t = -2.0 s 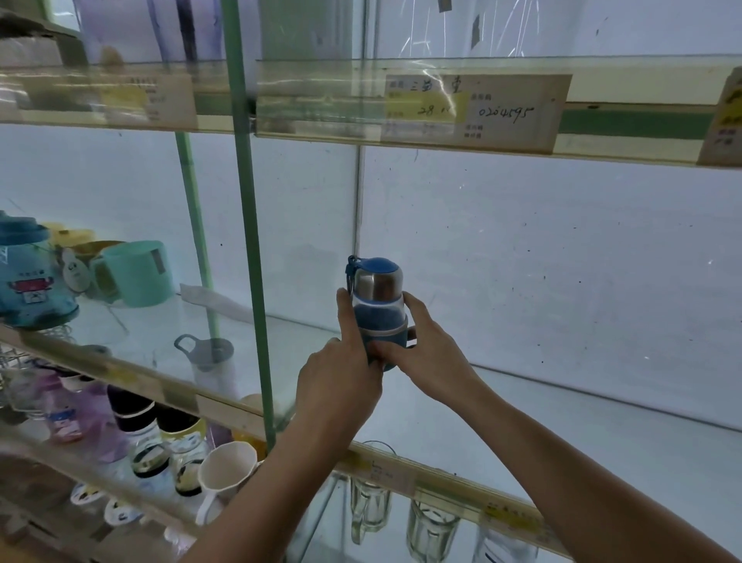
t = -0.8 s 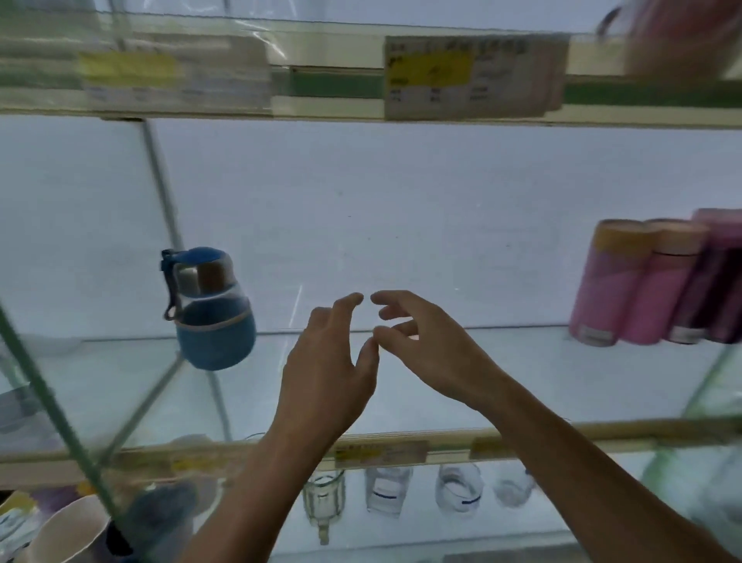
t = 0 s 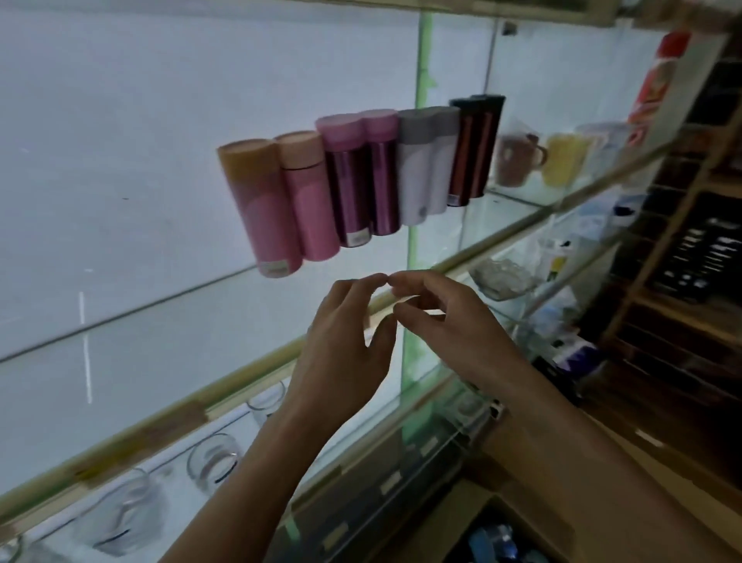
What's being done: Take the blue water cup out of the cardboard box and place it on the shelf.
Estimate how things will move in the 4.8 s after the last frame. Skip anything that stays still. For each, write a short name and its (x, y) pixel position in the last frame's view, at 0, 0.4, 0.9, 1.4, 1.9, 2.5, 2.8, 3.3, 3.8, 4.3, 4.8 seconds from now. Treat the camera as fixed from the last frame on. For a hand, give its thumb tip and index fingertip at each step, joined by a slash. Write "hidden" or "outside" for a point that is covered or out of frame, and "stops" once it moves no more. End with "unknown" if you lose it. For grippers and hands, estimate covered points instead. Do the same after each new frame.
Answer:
left hand: (388, 316)/(388, 273) (493, 359)/(503, 323) (522, 447)/(529, 420) (500, 529)/(501, 500) outside/(480, 547) outside/(471, 555) outside/(469, 554) outside/(477, 553) outside/(479, 535) outside outside/(486, 561)
right hand: (398, 307)/(386, 279) (496, 357)/(489, 332) (523, 441)/(521, 420) (510, 529)/(512, 511) outside/(492, 560) outside outside outside outside outside outside

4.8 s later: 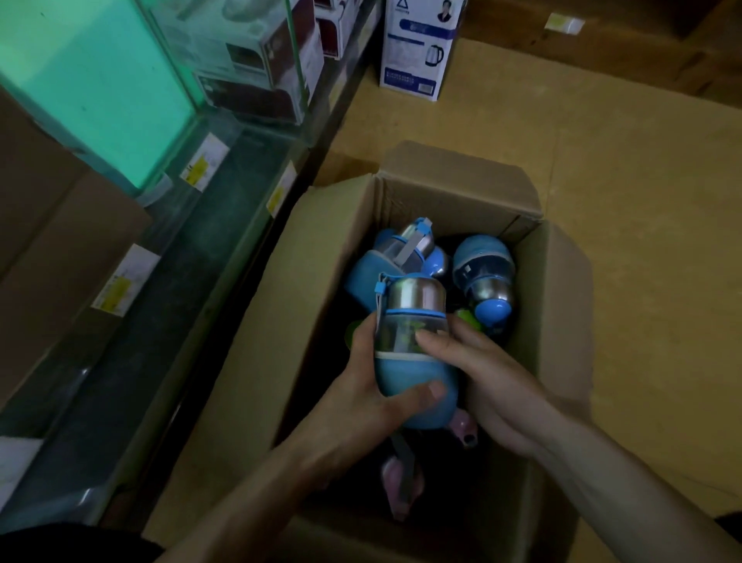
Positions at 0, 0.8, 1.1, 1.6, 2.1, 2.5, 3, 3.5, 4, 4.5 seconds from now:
left hand: (436, 389)/(395, 305) (485, 508)/(408, 394) outside/(509, 499) unknown
right hand: (419, 340)/(405, 318) (446, 418)/(421, 389) outside/(520, 481) unknown

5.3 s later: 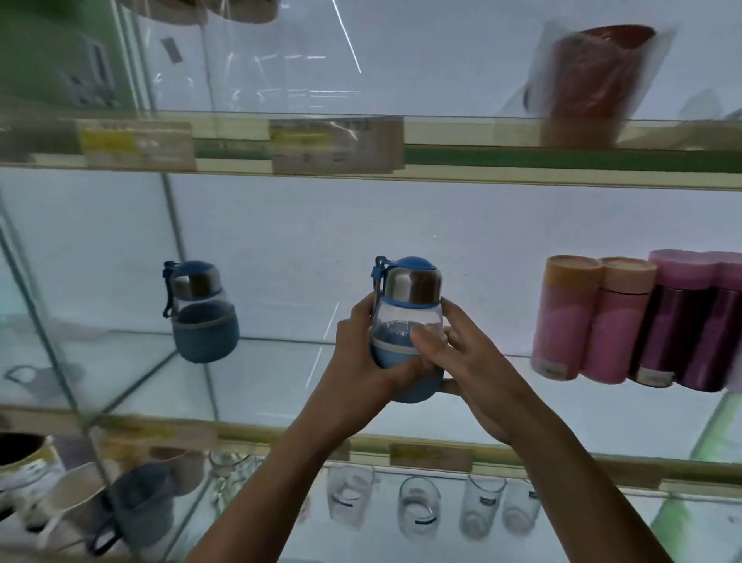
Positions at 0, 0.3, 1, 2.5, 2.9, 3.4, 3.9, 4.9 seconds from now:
blue water cup with steel lid: (408, 330) (305, 333) (172, 350) (137, 341) (125, 339) (130, 348) hidden hidden
left hand: (441, 355)/(398, 291) (343, 357)/(303, 290) (217, 365)/(186, 312) (178, 396)/(122, 344) (197, 407)/(143, 337) (319, 374)/(302, 326) (584, 429)/(582, 379) outside
right hand: (413, 328)/(412, 293) (316, 331)/(323, 293) (180, 350)/(207, 309) (151, 365)/(182, 320) (164, 371)/(191, 319) (320, 362)/(320, 339) (594, 428)/(585, 391) outside

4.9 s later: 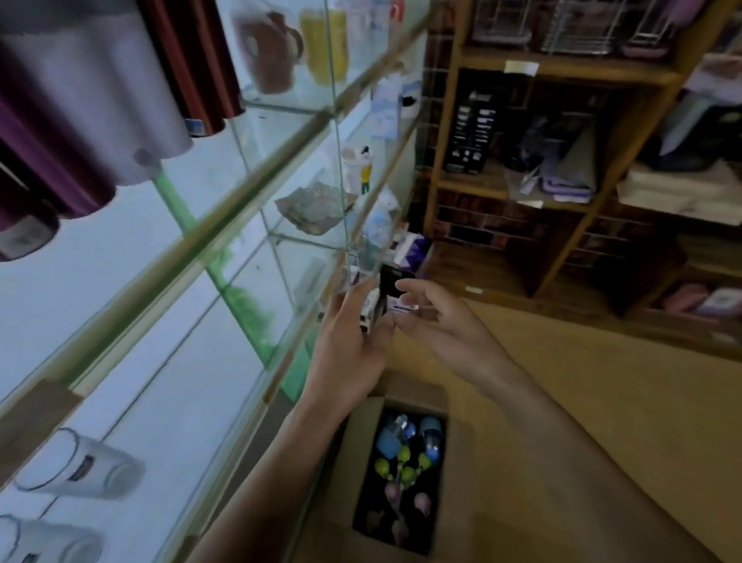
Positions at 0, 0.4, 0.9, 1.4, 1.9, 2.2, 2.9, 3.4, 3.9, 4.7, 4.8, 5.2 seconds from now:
blue water cup with steel lid: (392, 436) (392, 436) (392, 436) (392, 436) (392, 436) (392, 436) (399, 435) (401, 443) stops
left hand: (387, 311)/(379, 273) (400, 364)/(394, 332) (407, 413)/(402, 392) (400, 451)/(397, 430) (400, 457)/(397, 435) (402, 451)/(401, 427) (401, 452)/(393, 420) (412, 448)/(403, 428) (409, 438)/(411, 434) (396, 434)/(401, 438) (397, 433)/(403, 434) (397, 440)/(397, 437)
right hand: (394, 306)/(393, 279) (404, 363)/(412, 344) (418, 415)/(422, 398) (409, 447)/(412, 434) (402, 452)/(406, 438) (404, 450)/(405, 438) (400, 451)/(403, 438) (406, 442)/(409, 435) (410, 434)/(408, 432) (405, 440)/(407, 434) (406, 438)/(408, 433) (399, 443)/(401, 436)

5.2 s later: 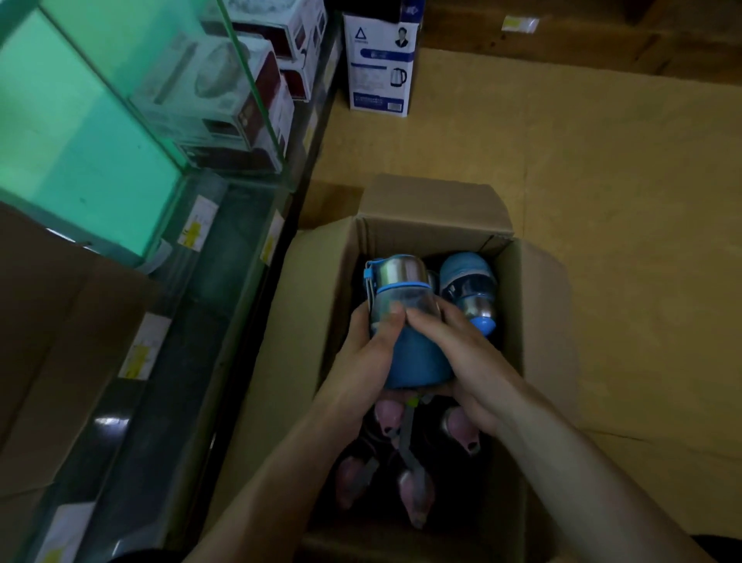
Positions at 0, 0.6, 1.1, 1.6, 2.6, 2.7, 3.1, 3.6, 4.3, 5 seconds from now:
blue water cup with steel lid: (409, 322) (459, 426) hidden hidden hidden hidden hidden hidden hidden hidden
left hand: (395, 301)/(395, 296) (453, 390)/(431, 378) unknown
right hand: (403, 309)/(406, 293) (459, 406)/(439, 378) unknown

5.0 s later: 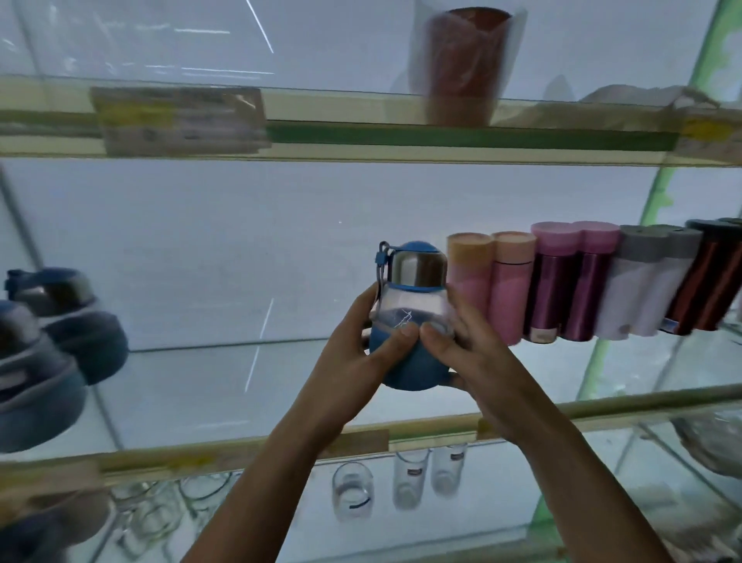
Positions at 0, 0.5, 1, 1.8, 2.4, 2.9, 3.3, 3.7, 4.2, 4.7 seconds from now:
blue water cup with steel lid: (413, 317) (260, 317) (189, 334) (177, 330) (158, 320) (145, 320) (141, 322) (141, 322) (141, 322) hidden
left hand: (417, 322)/(398, 278) (256, 322)/(245, 281) (177, 331)/(169, 296) (167, 339)/(132, 303) (150, 335)/(111, 302) (140, 337)/(105, 307) (149, 339)/(97, 301) (224, 335)/(190, 288) (399, 355)/(382, 306) (632, 428)/(621, 372)
right hand: (416, 325)/(424, 280) (262, 329)/(278, 289) (179, 346)/(210, 304) (170, 345)/(201, 298) (156, 335)/(183, 294) (154, 339)/(169, 293) (153, 343)/(192, 294) (227, 341)/(248, 309) (402, 354)/(401, 327) (630, 430)/(619, 393)

